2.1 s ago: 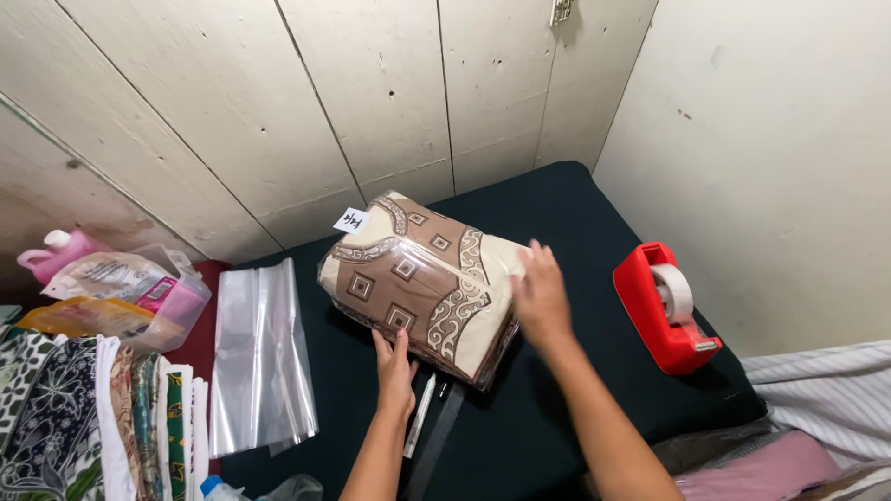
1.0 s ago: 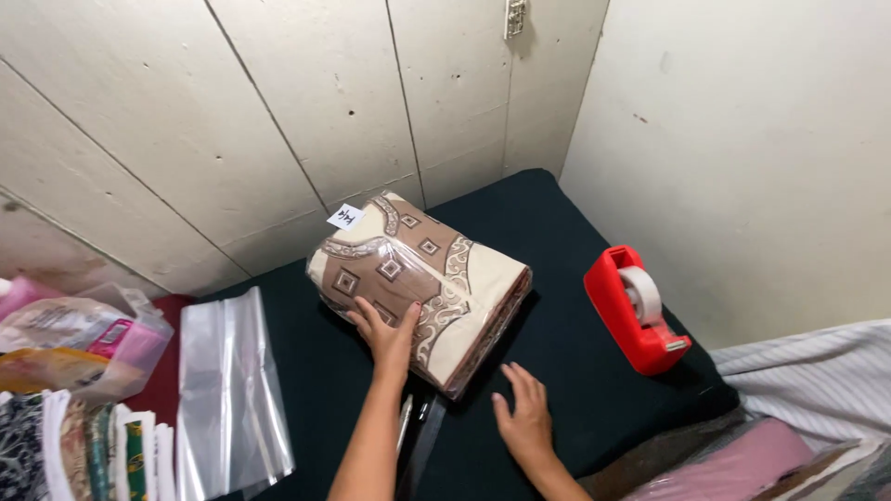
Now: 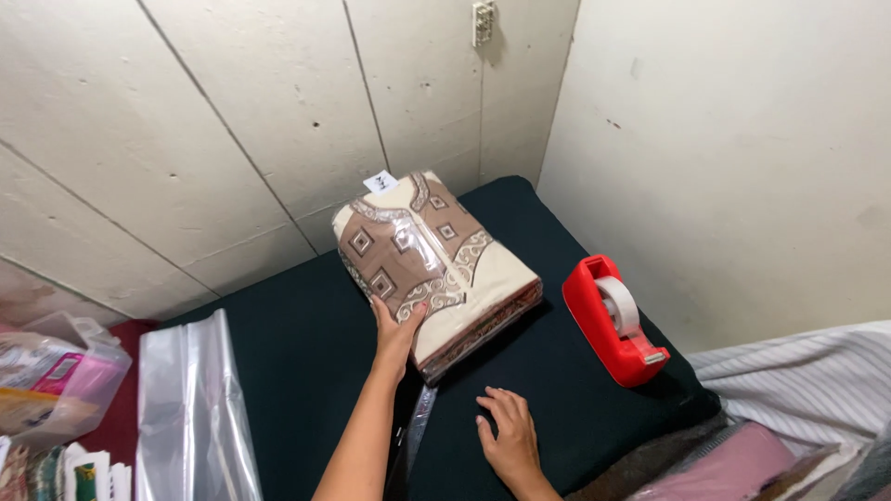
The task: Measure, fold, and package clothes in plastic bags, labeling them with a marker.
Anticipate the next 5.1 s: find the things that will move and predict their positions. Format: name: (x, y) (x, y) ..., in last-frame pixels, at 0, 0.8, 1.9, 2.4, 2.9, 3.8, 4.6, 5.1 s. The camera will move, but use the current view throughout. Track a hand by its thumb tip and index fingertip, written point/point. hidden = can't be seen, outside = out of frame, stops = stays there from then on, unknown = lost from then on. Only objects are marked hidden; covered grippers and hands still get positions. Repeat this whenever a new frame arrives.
stack of bagged brown and cream shirts: (436, 271) (473, 240) (491, 222) (498, 208) stops
red tape dispenser: (613, 320) (613, 320) (623, 331) (617, 332) (625, 327) (597, 361) stops
white marker: (377, 452) (377, 452) (377, 452) (377, 452) (377, 452) (393, 432) (395, 444) (394, 455)
clear plastic ruler: (418, 429) (418, 429) (418, 429) (418, 429) (418, 429) (426, 380) (428, 400) (422, 407)
left hand: (424, 305)/(376, 286) (446, 273)/(404, 263) (481, 254)/(430, 238) (514, 283)/(476, 245) (499, 433)/(494, 384) outside/(358, 490) outside outside
right hand: (480, 421)/(480, 400) (581, 377)/(612, 367) (621, 364)/(684, 359) (617, 367)/(677, 361) (623, 361)/(684, 358) (404, 432)/(391, 411) (416, 415)/(408, 410) (411, 434)/(400, 432)

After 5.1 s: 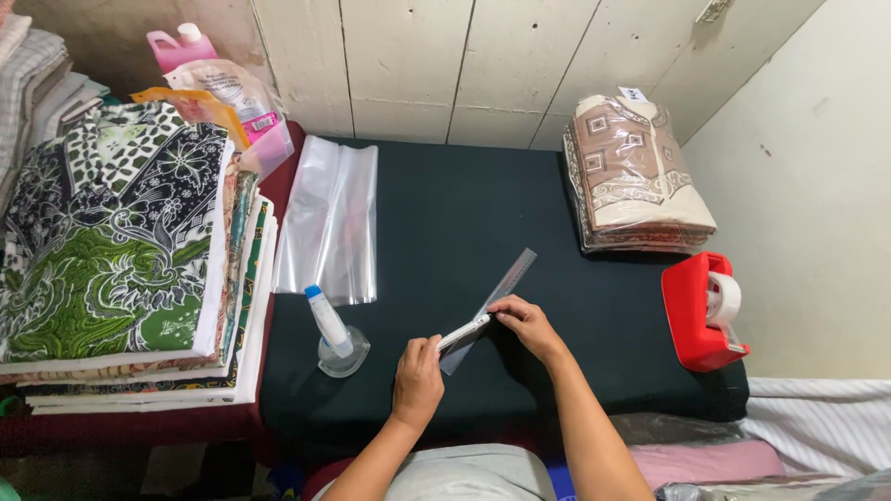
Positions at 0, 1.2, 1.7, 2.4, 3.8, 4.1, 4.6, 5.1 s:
white marker: (464, 331) (494, 312) (637, 307) (659, 305) (632, 312) stops
clear plastic ruler: (489, 310) (523, 290) (654, 306) (665, 318) (626, 320) stops
clear spray bottle with blue nozzle: (337, 340) (337, 340) (337, 340) (337, 340) (337, 340) (337, 340) (329, 323) (439, 341)
left hand: (437, 353)/(437, 337) (464, 378)/(472, 363) (458, 370)/(467, 362) (459, 370)/(469, 362) (325, 409)/(326, 399) (333, 390)/(312, 370) (354, 348)/(322, 332) (435, 380)/(408, 327)
right hand: (498, 313)/(489, 310) (512, 332)/(519, 316) (640, 331)/(655, 318) (654, 333)/(666, 330) (553, 321)/(553, 306) (620, 309)/(625, 300) (634, 325)/(638, 316) (436, 373)/(435, 334)

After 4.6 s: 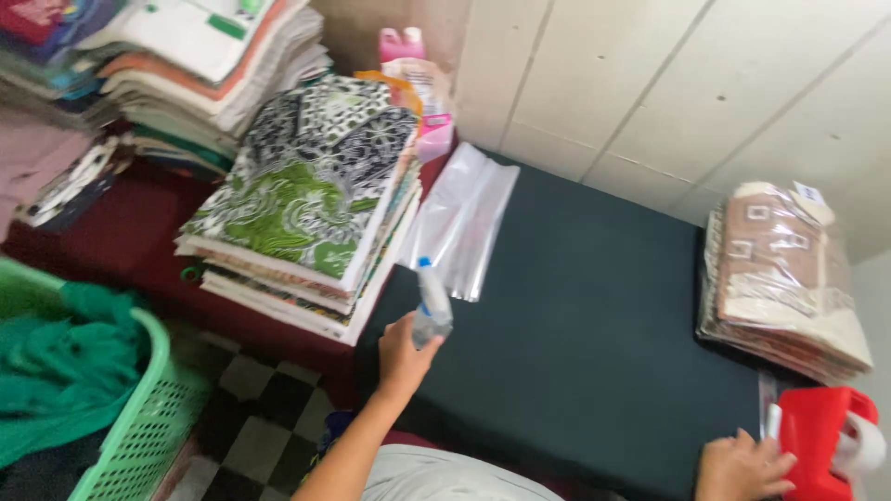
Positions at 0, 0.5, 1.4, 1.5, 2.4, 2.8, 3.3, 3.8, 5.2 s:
clear spray bottle with blue nozzle: (432, 309) (527, 367) (792, 406) (787, 404) hidden hidden hidden (805, 389) (805, 389)
green and navy batik shirt: (309, 178) (309, 178) (309, 178) (309, 178) (309, 178) (326, 182) (369, 178) (439, 289) (600, 340)
left hand: (441, 341)/(421, 315) (505, 402)/(498, 343) (487, 387)/(494, 378) (490, 392)/(496, 384) (358, 308)/(340, 282) (349, 301)/(341, 272) (405, 198)/(392, 176) (465, 219)/(457, 208) (539, 378)/(539, 341)
right hand: (727, 445)/(735, 438) (509, 396)/(520, 359) (731, 396)/(790, 416) (716, 384)/(769, 397) (369, 299)/(361, 271) (358, 270)/(347, 256) (442, 220)/(434, 210) (546, 338)/(538, 318) (616, 376)/(643, 357)

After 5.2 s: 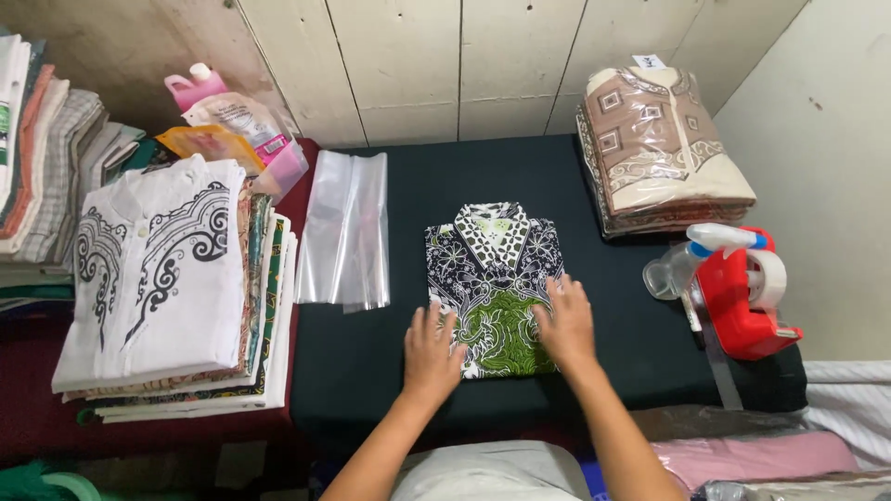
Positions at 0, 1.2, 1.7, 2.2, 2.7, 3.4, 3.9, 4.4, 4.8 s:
green and navy batik shirt: (496, 289) (422, 300) stops
white shirt with black swirl embroidery: (156, 271) (156, 271) (213, 240) (209, 233) (278, 292) (400, 310) (447, 319) (499, 284) (501, 285)
left hand: (463, 347)/(448, 314) (270, 365)/(247, 345) (218, 365)/(221, 339) (192, 354)/(199, 318) (128, 314)/(145, 260) (294, 304)/(329, 279) (426, 133)/(503, 125) (423, 266)/(457, 272) (452, 316)/(455, 304)
right hand: (535, 309)/(551, 280) (339, 314)/(323, 294) (209, 355)/(181, 338) (179, 327)/(165, 319) (305, 358)/(276, 352) (473, 329)/(466, 313) (513, 348)/(509, 322) (556, 307)/(554, 299) (559, 304)/(559, 298)

